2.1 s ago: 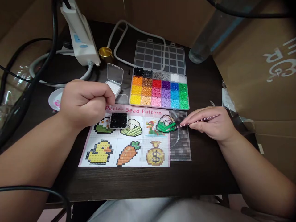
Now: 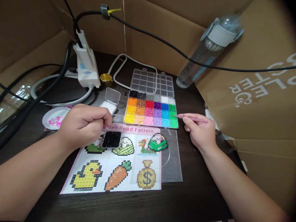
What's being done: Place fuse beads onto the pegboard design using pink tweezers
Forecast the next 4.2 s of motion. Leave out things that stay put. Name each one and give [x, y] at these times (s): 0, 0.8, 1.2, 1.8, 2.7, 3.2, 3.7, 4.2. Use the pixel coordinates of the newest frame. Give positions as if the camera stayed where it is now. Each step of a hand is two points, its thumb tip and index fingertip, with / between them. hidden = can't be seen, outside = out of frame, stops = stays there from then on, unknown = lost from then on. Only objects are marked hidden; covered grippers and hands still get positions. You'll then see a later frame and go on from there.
pink tweezers: [191, 118] [189, 118] [190, 118] [185, 138] [185, 142] stops
green fuse bead: hidden hidden [173, 116] [166, 143] [166, 147] stops
left hand: [98, 124]/[105, 132] [100, 116]/[108, 123] [102, 112]/[111, 119] [100, 114]/[108, 121] [106, 116]/[110, 123] [106, 115]/[111, 122] [109, 116]/[111, 123] [109, 117]/[110, 123]
right hand: [179, 117]/[178, 115] [178, 117]/[176, 116] [177, 117]/[176, 116] [175, 140]/[176, 141] [173, 145]/[174, 144] [174, 144]/[175, 144] [173, 145]/[176, 146] [173, 146]/[175, 146]

